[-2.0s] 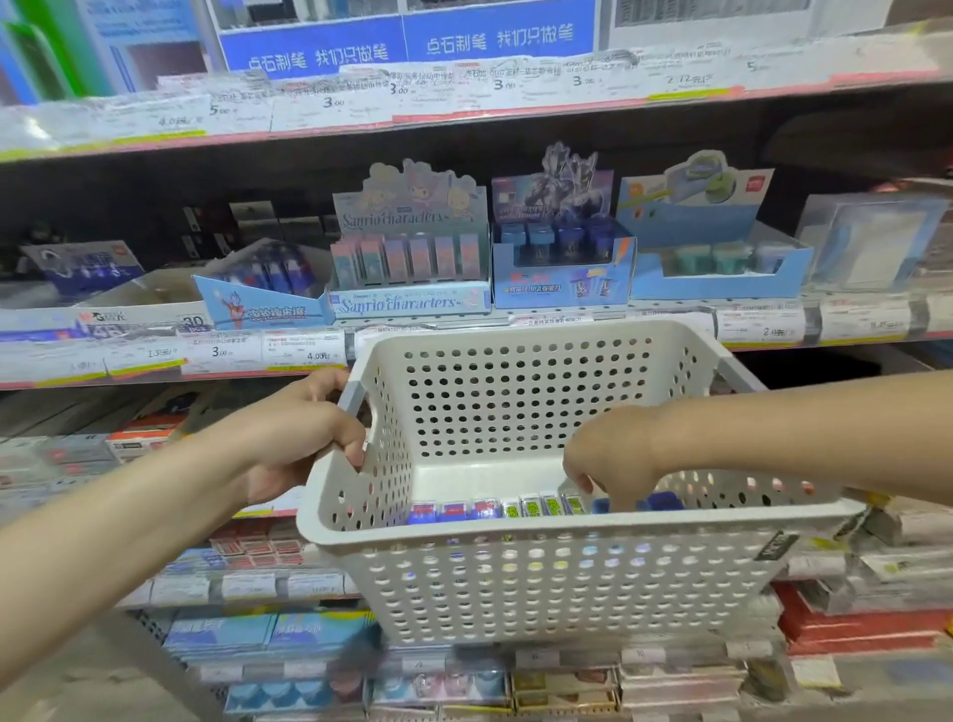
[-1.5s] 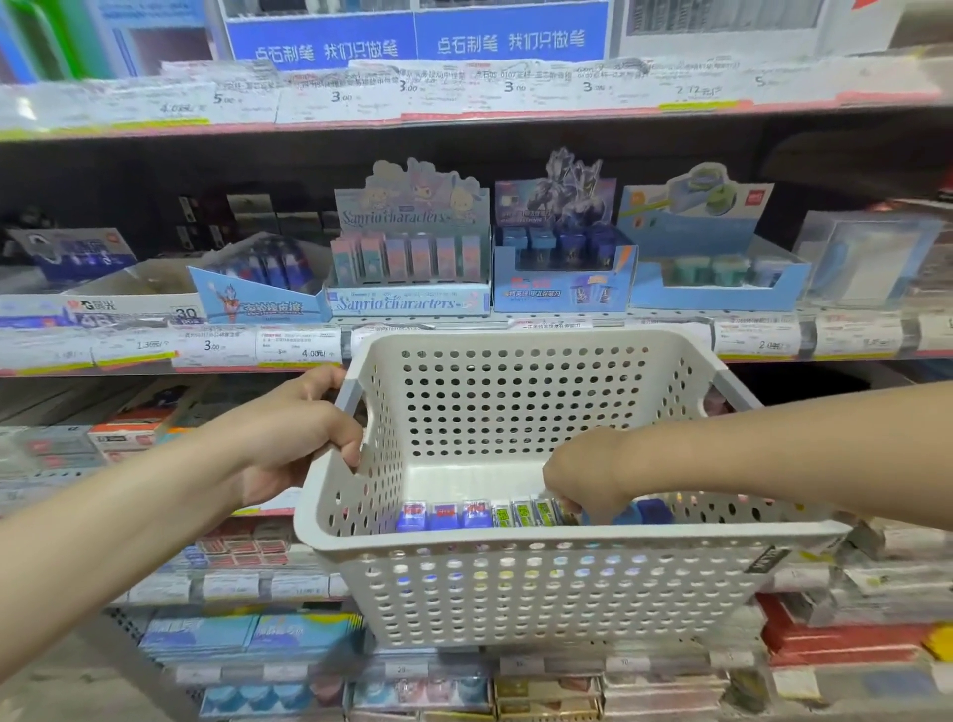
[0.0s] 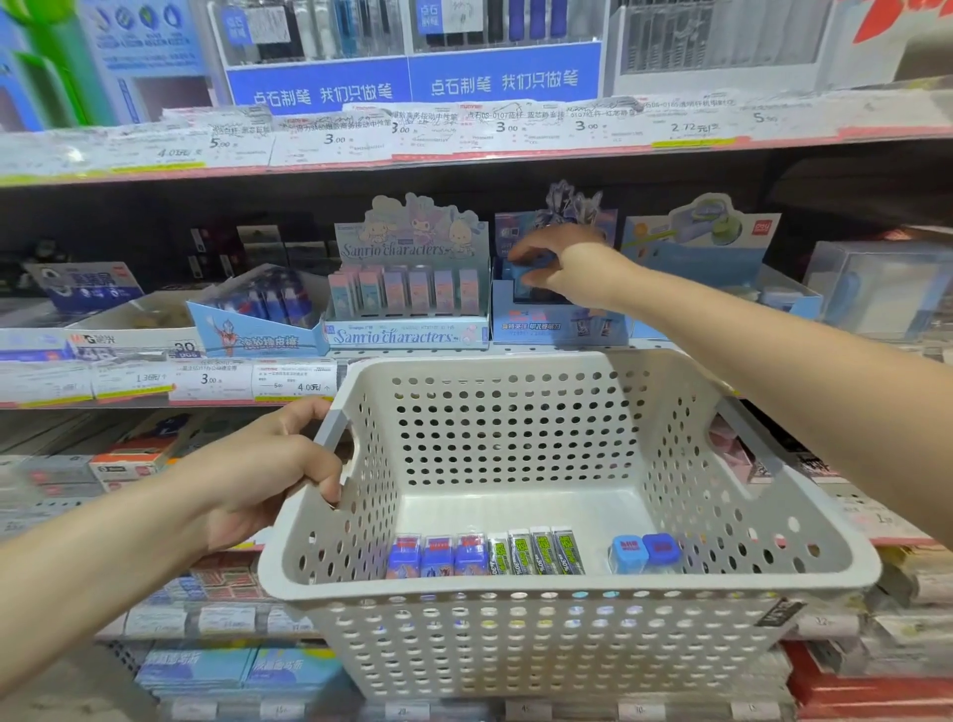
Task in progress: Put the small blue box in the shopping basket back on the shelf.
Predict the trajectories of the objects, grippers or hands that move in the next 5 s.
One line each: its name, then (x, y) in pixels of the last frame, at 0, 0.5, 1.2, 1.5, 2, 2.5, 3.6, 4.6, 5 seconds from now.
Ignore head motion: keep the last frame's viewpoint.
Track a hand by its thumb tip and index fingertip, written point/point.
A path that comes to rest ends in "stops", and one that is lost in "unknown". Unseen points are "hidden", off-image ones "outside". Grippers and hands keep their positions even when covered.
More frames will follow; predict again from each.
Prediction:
white perforated shopping basket: (546, 517) (547, 518) (546, 516) (541, 519) (535, 519) (533, 522) (530, 530) (519, 529) (522, 528)
small light blue box: (524, 277) (526, 276) (530, 270) (527, 255) (519, 274) stops
small light blue box: (628, 554) (628, 554) (628, 554) (628, 554) (628, 554) (628, 554) (608, 562) (546, 455) (559, 335)
left hand: (323, 507)/(365, 444) (322, 511)/(365, 443) (319, 509)/(362, 442) (310, 513)/(356, 443) (310, 520)/(347, 444) (308, 523)/(344, 449) (313, 525)/(347, 451) (298, 529)/(334, 454) (299, 529)/(338, 454)
right hand: (524, 275)/(509, 254) (530, 268)/(515, 256) (524, 265)/(517, 261) (520, 284)/(508, 258) (514, 288)/(501, 266) (549, 271)/(515, 280) (602, 568)/(592, 535) (555, 446)/(533, 450) (546, 324)/(540, 319)

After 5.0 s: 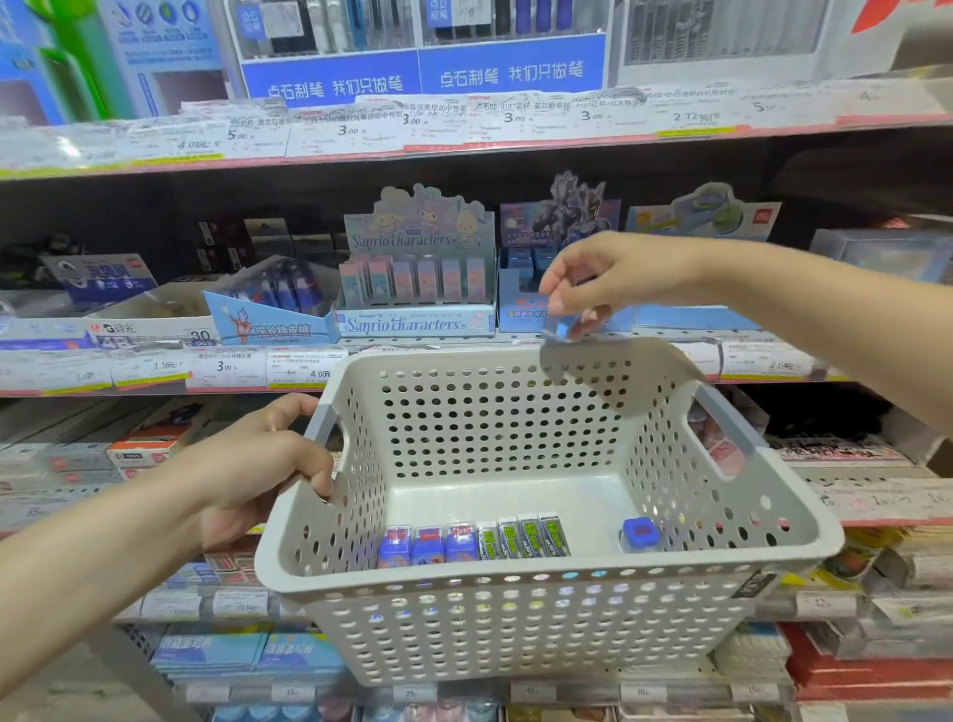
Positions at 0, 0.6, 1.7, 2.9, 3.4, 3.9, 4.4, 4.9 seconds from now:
small light blue box: (564, 320) (552, 270) stops
small dark blue box: (640, 534) (640, 534) (640, 534) (593, 499) (578, 439) (580, 404) (585, 274) (583, 265)
left hand: (319, 502)/(353, 435) (320, 502)/(358, 435) (334, 490)/(372, 426) (331, 490)/(365, 425) (336, 491)/(371, 430) (333, 494)/(368, 432) stops
right hand: (551, 310)/(545, 305) (557, 270)/(535, 254) (577, 328)/(569, 357) (627, 492)/(603, 492) (600, 453)/(576, 436) (565, 384)/(567, 390) (582, 277)/(577, 254) (577, 269)/(569, 252)

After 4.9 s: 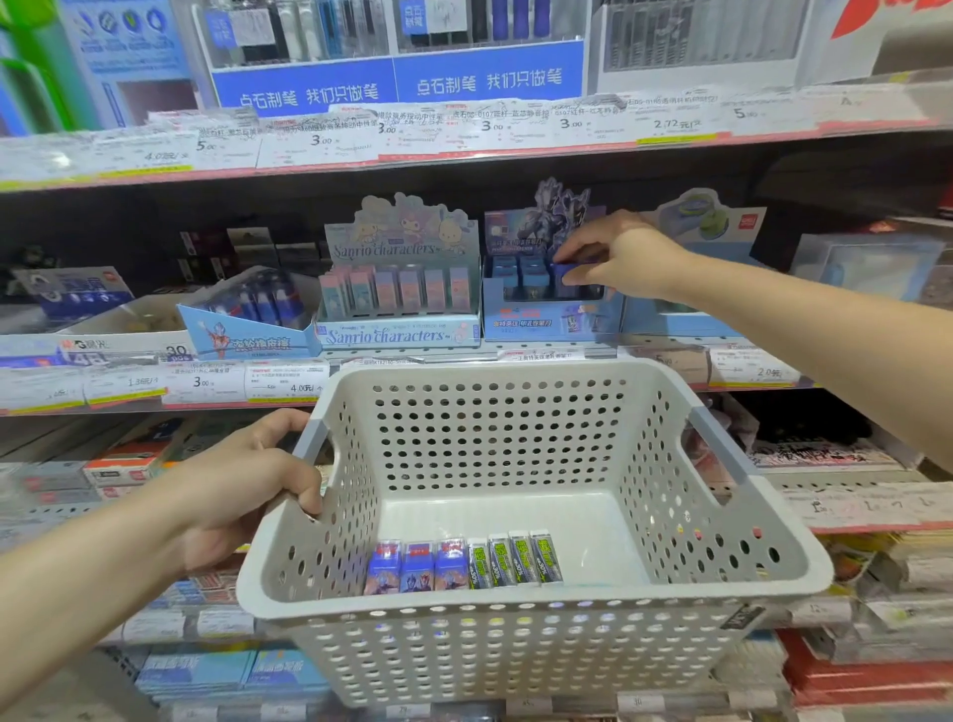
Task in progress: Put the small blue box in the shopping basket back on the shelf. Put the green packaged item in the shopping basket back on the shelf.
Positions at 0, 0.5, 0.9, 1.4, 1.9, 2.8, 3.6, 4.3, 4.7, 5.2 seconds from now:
white perforated shopping basket: (517, 524) (522, 527) (526, 542) (532, 556) (516, 566) (317, 610) (177, 599) outside outside outside
pair of green packaged erasers: (491, 563) (491, 563) (491, 563) (491, 563) (491, 563) (316, 633) (165, 618) outside outside outside
left hand: (303, 523)/(348, 453) (303, 527)/(345, 459) (302, 549)/(341, 473) (307, 578)/(336, 494) (286, 593)/(316, 508) (65, 593)/(116, 517) outside outside outside outside
right hand: (562, 278)/(554, 260) (563, 286)/(562, 273) (570, 272)/(557, 269) (581, 270)/(560, 264) (480, 423)/(481, 445) (322, 658)/(328, 603) (207, 623)/(210, 599) outside outside outside

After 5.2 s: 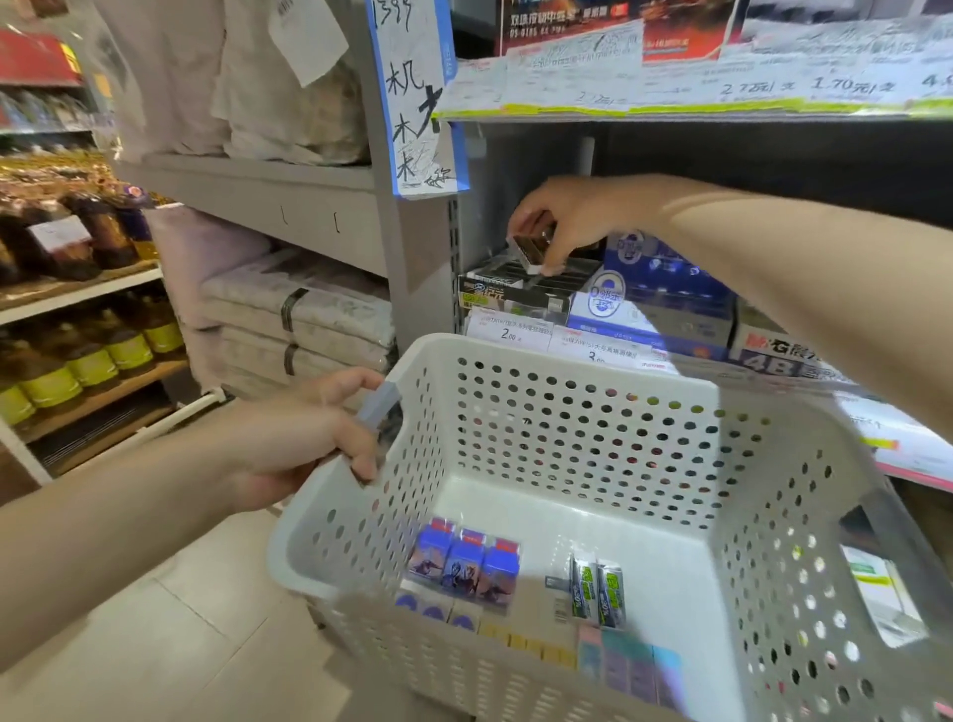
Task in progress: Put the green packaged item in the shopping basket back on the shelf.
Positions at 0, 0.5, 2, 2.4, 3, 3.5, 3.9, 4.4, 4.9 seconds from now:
white perforated shopping basket: (596, 551) (568, 538) (517, 535) (513, 531) (512, 533) (525, 531) (527, 531) (513, 524) (510, 519)
pair of green packaged erasers: (532, 249) (510, 270) (504, 269) (489, 267) stops
pair of green packaged erasers: (597, 591) (597, 591) (597, 591) (597, 591) (578, 582) (589, 588) (580, 584) (551, 490) (557, 286)
left hand: (369, 482)/(416, 410) (359, 458)/(412, 402) (340, 455)/(383, 397) (333, 455)/(377, 397) (333, 458)/(380, 401) (341, 451)/(388, 396) (343, 450)/(392, 391) (333, 455)/(386, 390) (322, 447)/(382, 392)
right hand: (545, 275)/(513, 241) (542, 280)/(490, 263) (527, 271)/(498, 268) (525, 228)/(501, 220) (519, 584)/(519, 511) (510, 596)/(548, 546) (518, 584)/(542, 556) (484, 508)/(489, 449) (503, 297)/(509, 261)

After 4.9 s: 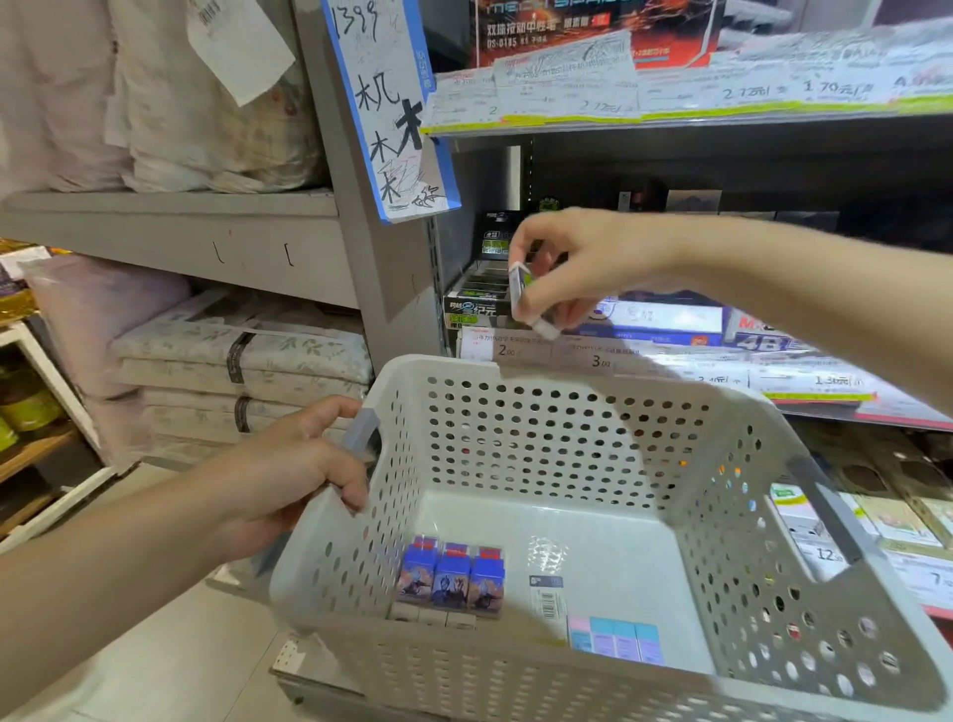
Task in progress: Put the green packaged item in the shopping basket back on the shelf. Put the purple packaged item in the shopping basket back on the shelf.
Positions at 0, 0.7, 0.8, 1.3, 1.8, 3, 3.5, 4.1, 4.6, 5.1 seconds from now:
white perforated shopping basket: (573, 543) (586, 538) (584, 538) (587, 538) (588, 536) (589, 543) (622, 580) (719, 658) (923, 671) outside
pair of green packaged erasers: (524, 293) (527, 262) (521, 266) (532, 271) (521, 281) (497, 273) stops
purple packaged eraser: (485, 581) (485, 581) (485, 581) (485, 581) (485, 581) (485, 581) (523, 594) (588, 633) (751, 631) outside
left hand: (353, 515)/(396, 436) (359, 512)/(400, 433) (360, 513)/(402, 433) (363, 514)/(402, 434) (365, 513)/(403, 434) (370, 509)/(408, 438) (405, 531)/(437, 450) (472, 519)/(514, 459) (630, 552)/(652, 470) (814, 598)/(794, 503)
right hand: (515, 315)/(509, 277) (540, 285)/(503, 261) (539, 284)/(496, 264) (519, 286)/(508, 256) (515, 289)/(498, 272) (514, 275)/(502, 263) (529, 636)/(543, 573) (593, 667)/(622, 638) (758, 673)/(742, 625) (952, 635)/(938, 602)

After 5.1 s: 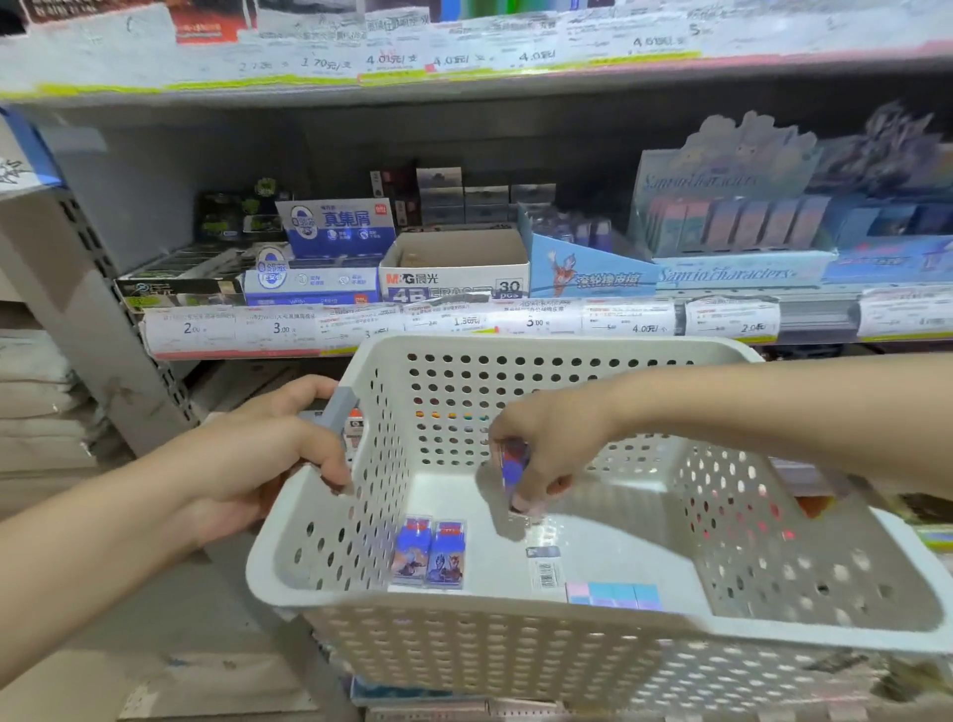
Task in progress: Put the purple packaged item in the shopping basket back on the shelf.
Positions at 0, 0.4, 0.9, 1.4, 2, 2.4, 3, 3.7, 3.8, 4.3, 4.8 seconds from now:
white perforated shopping basket: (563, 518) (631, 508) (643, 489) (639, 479) (642, 470) (644, 470) (646, 469) (644, 477) (645, 477) (652, 479) (656, 478)
purple packaged eraser: (515, 476) (573, 368) (609, 219) (595, 232) (592, 237) (592, 239) (588, 240) (592, 240) (592, 239) (611, 236) (611, 236)
left hand: (333, 493)/(375, 423) (406, 485)/(434, 416) (435, 468)/(451, 408) (432, 462)/(450, 399) (438, 462)/(457, 400) (440, 461)/(457, 398) (443, 457)/(455, 394) (439, 459)/(455, 398) (439, 459)/(456, 398) (447, 464)/(460, 399) (441, 471)/(464, 404)
right hand: (523, 506)/(517, 483) (563, 404)/(543, 365) (611, 214)/(588, 197) (586, 241)/(577, 216) (590, 240)/(574, 217) (596, 244)/(578, 221) (640, 224)/(574, 217) (646, 210)/(583, 218) (641, 214)/(584, 221) (549, 362)/(543, 383) (515, 552)/(547, 509)

